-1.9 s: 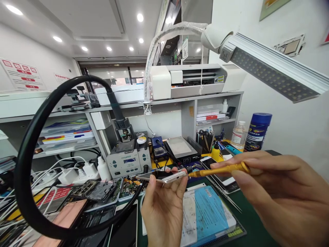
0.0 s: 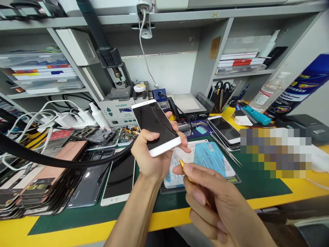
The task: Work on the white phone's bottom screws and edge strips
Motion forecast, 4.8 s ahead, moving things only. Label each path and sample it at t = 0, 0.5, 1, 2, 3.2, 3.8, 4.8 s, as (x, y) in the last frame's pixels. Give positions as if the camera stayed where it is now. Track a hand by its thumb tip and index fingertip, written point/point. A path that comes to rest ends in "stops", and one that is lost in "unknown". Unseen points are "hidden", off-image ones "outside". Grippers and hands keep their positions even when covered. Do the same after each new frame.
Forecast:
white smartphone: (156, 126) (155, 127) (157, 127) (159, 128) (157, 127) (162, 131) (165, 132)
gold precision screwdriver: (192, 180) (190, 178) (192, 180) (193, 183) (190, 177) (198, 191) (196, 192)
left hand: (159, 133)/(175, 113) (158, 132)/(175, 114) (160, 132)/(175, 114) (160, 133)/(176, 112) (160, 133)/(174, 112) (163, 132)/(179, 121) (165, 133)/(180, 124)
right hand: (184, 162)/(181, 174) (182, 163)/(187, 180) (179, 164)/(188, 177) (185, 158)/(187, 186) (180, 161)/(180, 168) (187, 167)/(197, 191) (185, 164)/(189, 178)

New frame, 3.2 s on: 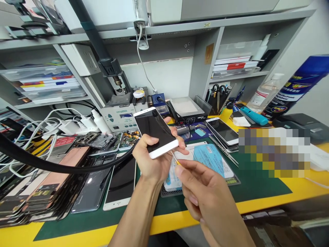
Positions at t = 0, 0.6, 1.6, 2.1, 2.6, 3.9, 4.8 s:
white smartphone: (156, 132) (161, 135) (163, 136) (165, 138) (165, 138) (163, 134) (161, 134)
gold precision screwdriver: (188, 179) (195, 192) (193, 193) (189, 195) (184, 194) (184, 201) (182, 198)
left hand: (158, 138)/(171, 117) (162, 136)/(176, 125) (163, 137)/(178, 127) (164, 138)/(179, 128) (163, 139)/(180, 128) (163, 138)/(178, 123) (162, 138)/(175, 122)
right hand: (177, 163)/(179, 170) (185, 169)/(194, 192) (182, 166)/(187, 179) (177, 168)/(181, 188) (173, 168)/(175, 185) (174, 168)/(176, 194) (171, 169)/(171, 182)

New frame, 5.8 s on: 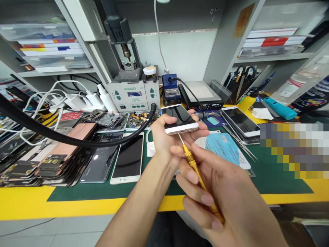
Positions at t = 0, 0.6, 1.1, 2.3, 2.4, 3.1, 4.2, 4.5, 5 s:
gold precision screwdriver: (200, 178) (199, 179) (199, 179) (198, 176) (209, 182) hidden hidden hidden hidden
left hand: (178, 119)/(196, 107) (180, 120)/(191, 112) (178, 120)/(191, 109) (178, 118)/(192, 109) (178, 118)/(191, 108) (186, 120)/(193, 108) (185, 122)/(188, 112) (186, 122)/(188, 113) (186, 120)/(188, 111)
right hand: (189, 144)/(178, 153) (190, 150)/(188, 164) (189, 150)/(184, 156) (185, 146)/(187, 160) (196, 149)/(195, 164) (279, 47)/(282, 48) (269, 37)/(271, 36) (251, 59)/(253, 59) (256, 57)/(259, 55)

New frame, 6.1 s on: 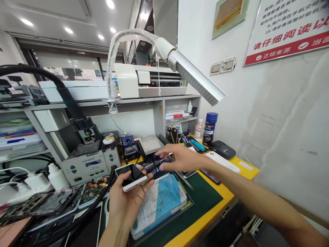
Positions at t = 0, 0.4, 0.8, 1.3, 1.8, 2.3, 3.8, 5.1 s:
white smartphone: (131, 176) (141, 176) (141, 184) (141, 187) (151, 167) (139, 195) (122, 222) (121, 211)
left hand: (134, 172)/(140, 167) (144, 168)/(150, 168) (139, 172)/(151, 175) (139, 174)/(151, 178) (132, 190)/(124, 174) (107, 193)/(125, 190) (104, 213)/(127, 200) (108, 209)/(122, 188)
right hand: (161, 169)/(155, 155) (148, 182)/(143, 179) (147, 191)/(141, 190) (147, 196)/(141, 195) (158, 160)/(167, 170) (149, 203)/(137, 199) outside/(137, 245) (149, 228)/(157, 225)

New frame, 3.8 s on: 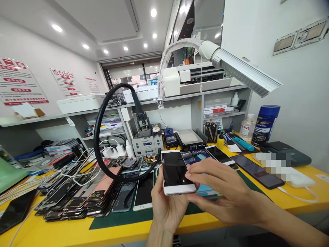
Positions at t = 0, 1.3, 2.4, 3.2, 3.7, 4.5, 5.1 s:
white smartphone: (176, 172) (173, 169) (172, 173) (169, 176) (168, 175) (167, 179) (164, 181)
left hand: (164, 168)/(178, 162) (165, 167)/(172, 159) (162, 172)/(170, 163) (157, 177)/(170, 168) (157, 174)/(164, 163) (161, 176)/(166, 168) (169, 191)/(163, 172)
right hand: (193, 194)/(189, 179) (193, 182)/(198, 184) (202, 195)/(193, 189) (200, 197)/(192, 196) (193, 192)/(192, 195) (189, 197)/(190, 200) (193, 205)/(192, 207)

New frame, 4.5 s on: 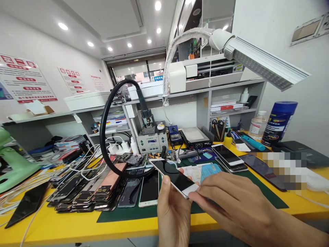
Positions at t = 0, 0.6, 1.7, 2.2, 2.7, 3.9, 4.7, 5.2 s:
white smartphone: (174, 178) (171, 179) (166, 181) (165, 181) (162, 179) (164, 181) (166, 179) (167, 179)
left hand: (168, 174)/(173, 166) (177, 190)/(169, 170) (172, 194)/(162, 171) (177, 192)/(156, 169) (176, 187)/(157, 168) (175, 184)/(153, 172) (167, 181)/(170, 175) (169, 180)/(172, 172)
right hand: (199, 198)/(199, 201) (203, 206)/(202, 208) unknown

